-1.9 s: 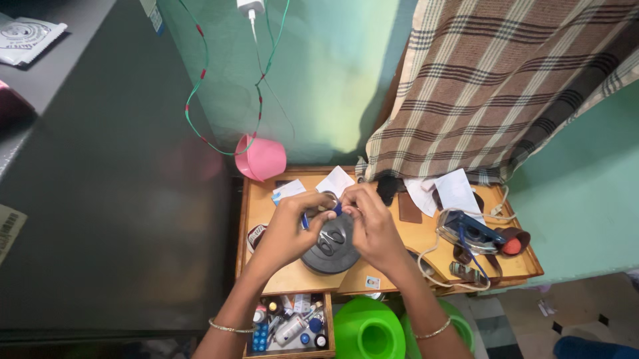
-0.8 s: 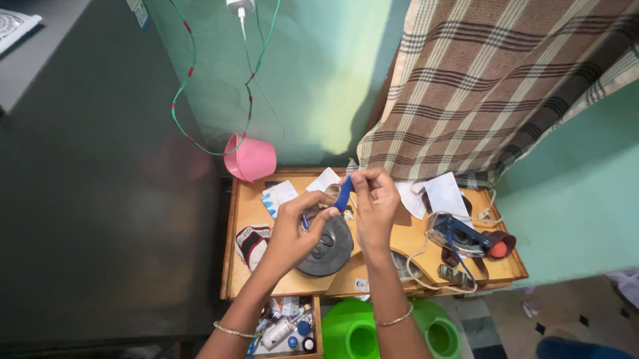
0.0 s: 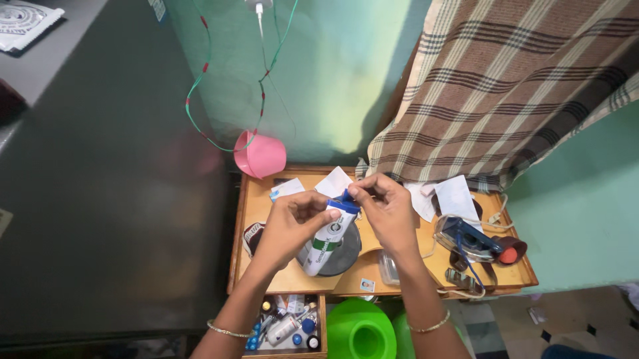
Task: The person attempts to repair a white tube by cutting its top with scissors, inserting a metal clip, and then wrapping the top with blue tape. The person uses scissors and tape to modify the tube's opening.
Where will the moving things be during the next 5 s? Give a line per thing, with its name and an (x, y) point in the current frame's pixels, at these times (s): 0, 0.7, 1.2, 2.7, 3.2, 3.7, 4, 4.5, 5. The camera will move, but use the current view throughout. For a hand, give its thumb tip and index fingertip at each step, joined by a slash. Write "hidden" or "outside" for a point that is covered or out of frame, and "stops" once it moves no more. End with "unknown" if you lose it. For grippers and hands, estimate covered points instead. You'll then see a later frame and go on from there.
white tube with green label: (327, 238) (329, 240) (324, 236) (333, 219) (333, 230) (316, 218) (299, 221) (300, 223) (311, 204)
blue tape roll: (344, 197) (336, 192) (336, 185) (352, 187) (350, 196) (320, 190) (312, 209) (312, 205) (312, 176)
left hand: (337, 217)/(335, 212) (341, 210)/(337, 205) (336, 201)/(331, 198) (333, 203)/(334, 196) (335, 208)/(331, 201) (306, 182)/(304, 179) (293, 186)/(298, 185) (303, 182)/(303, 171) (309, 178)/(305, 178)
right hand: (353, 188)/(352, 188) (345, 183)/(346, 184) (346, 193)/(343, 189) (355, 199)/(347, 171) (348, 207)/(357, 188) (326, 203)/(328, 189) (317, 221)/(309, 190) (314, 210)/(305, 185) (318, 190)/(309, 167)

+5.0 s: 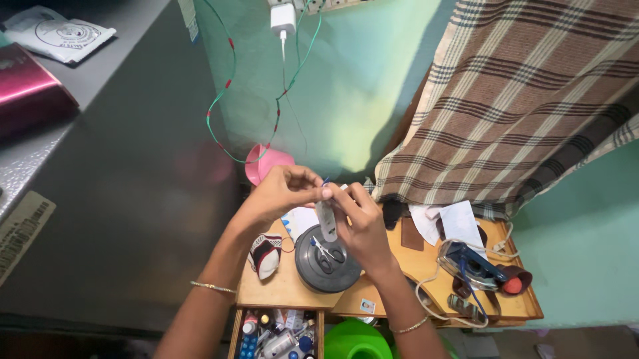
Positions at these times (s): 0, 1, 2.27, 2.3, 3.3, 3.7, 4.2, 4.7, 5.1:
white tube with green label: (326, 217) (312, 217) (301, 205) (301, 205) (314, 215) (317, 215) (322, 215) (324, 215) (336, 215)
blue tape roll: (330, 191) (327, 205) (308, 188) (309, 188) (325, 199) (330, 196) (337, 197) (336, 201) (336, 192)
black-handled scissors: (327, 255) (327, 255) (331, 254) (334, 253) (331, 235) (334, 235) (336, 237) (340, 235) (347, 235)
left hand: (327, 193)/(322, 193) (311, 189)/(315, 188) (290, 199)/(290, 197) (290, 199)/(291, 197) (306, 205)/(304, 206) (312, 205)/(310, 208) (317, 207)/(317, 208) (315, 199)/(313, 202) (313, 193)/(317, 197)
right hand: (335, 205)/(329, 182) (315, 218)/(320, 205) (331, 271)/(333, 270) (332, 272)/(334, 270) (328, 257)/(335, 254) (330, 253)/(336, 252) (334, 256)/(339, 251) (335, 257)/(346, 252) (342, 255)/(351, 249)

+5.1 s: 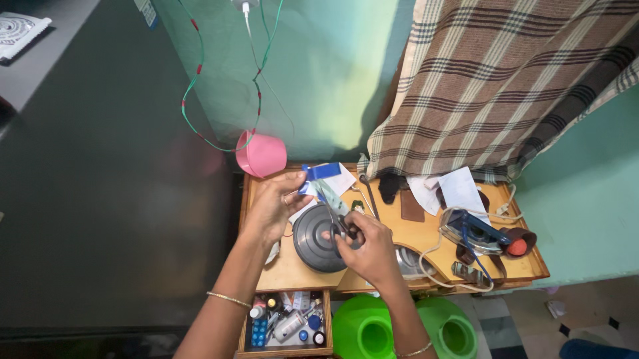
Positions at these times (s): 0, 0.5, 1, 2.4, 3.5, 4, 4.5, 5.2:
white tube with green label: (327, 195) (323, 198) (327, 198) (317, 223) (302, 195) (315, 238) (292, 243) (279, 251)
blue tape roll: (324, 172) (320, 182) (337, 183) (329, 208) hidden (337, 246) stops
black-handled scissors: (336, 217) (333, 214) (340, 214) (325, 221) (302, 247) stops
left hand: (301, 175)/(305, 178) (307, 187)/(311, 179) (312, 184)/(317, 185) (313, 211)/(315, 212) (301, 203)/(300, 185) (303, 200)/(304, 176) (279, 194)/(285, 199) (258, 203)/(267, 208)
right hand: (337, 237)/(346, 229) (333, 234)/(347, 217) (336, 231)/(350, 222) (316, 236)/(331, 242) (326, 216)/(322, 208) (326, 195)/(325, 195) (314, 190)/(320, 191) (293, 195)/(288, 198)

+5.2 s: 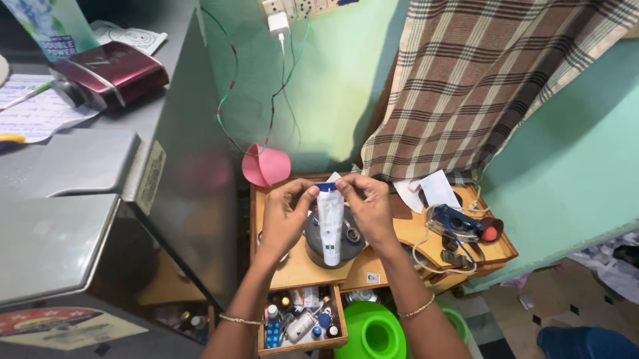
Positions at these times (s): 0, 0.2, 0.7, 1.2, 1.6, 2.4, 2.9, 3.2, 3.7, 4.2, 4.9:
white tube with green label: (330, 223) (321, 223) (326, 220) (337, 216) (331, 212) (334, 206) (334, 203) (350, 194) (341, 200) (346, 212) (343, 208)
left hand: (316, 189)/(320, 194) (311, 187)/(312, 190) (332, 185)/(325, 194) (331, 201)/(332, 189) (324, 177)/(321, 183) (328, 166)/(322, 174) (331, 171)/(327, 178) (338, 167)/(337, 174) (334, 177)/(331, 175) (331, 178)/(336, 165) (333, 182)/(337, 177)
right hand: (338, 183)/(333, 187) (337, 183)/(330, 185) (339, 184)/(339, 190) (341, 180)/(342, 185) (337, 181)/(332, 171) (331, 175)/(336, 176) (336, 196)/(340, 183) (352, 166)/(346, 167) (351, 169)/(345, 159) (355, 174)/(348, 169) (352, 179)/(349, 169)

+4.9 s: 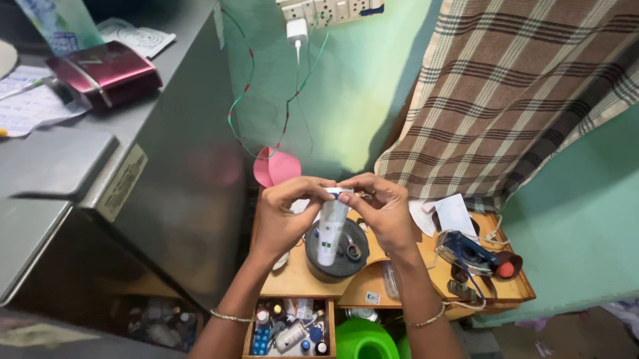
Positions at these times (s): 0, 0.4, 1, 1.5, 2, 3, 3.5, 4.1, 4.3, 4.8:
white tube with green label: (330, 227) (329, 223) (326, 226) (321, 230) (323, 246) (284, 342) (269, 348) (308, 344) (329, 330) (335, 269)
metal stapler with blue tips: hidden hidden hidden hidden hidden hidden hidden (349, 314) (379, 301) (381, 236)
left hand: (322, 199)/(327, 194) (325, 192)/(327, 186) (323, 188)/(325, 185) (316, 197)/(321, 191) (323, 219)/(320, 219) (279, 334)/(278, 337) (263, 339)/(264, 337) (299, 338)/(301, 329) (322, 320)/(325, 311) (337, 255)/(337, 250)
right hand: (344, 197)/(342, 187) (339, 193)/(339, 182) (338, 189)/(333, 185) (337, 195)/(329, 188) (338, 215)/(341, 220) (312, 338)/(303, 338) (294, 342)/(290, 339) (364, 316)/(365, 292) (398, 300)/(396, 275) (402, 212)/(384, 214)

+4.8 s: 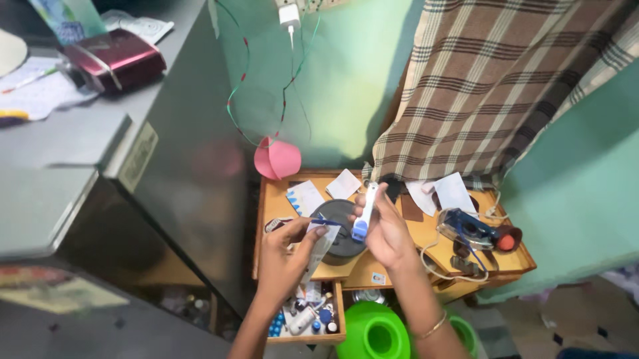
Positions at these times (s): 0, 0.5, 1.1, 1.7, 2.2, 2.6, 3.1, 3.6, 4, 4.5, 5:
white tube with green label: (319, 246) (306, 211) (326, 155) (328, 158) (327, 158) (325, 156) (331, 171) (320, 180) (320, 182) (319, 185) (338, 180)
metal stapler with blue tips: (365, 211) (352, 175) (358, 138) stops
left hand: (320, 232)/(321, 228) (310, 187)/(309, 192) (327, 145)/(327, 146) (328, 147)/(330, 146) (326, 149)/(327, 148) (347, 155)/(332, 125) (335, 164)/(338, 146) (347, 161)/(338, 154) (348, 157)/(338, 151) (346, 156)/(338, 148) (338, 163)/(342, 151)
right hand: (385, 186)/(368, 190) (362, 179)/(357, 164) (353, 143)/(356, 130) stops

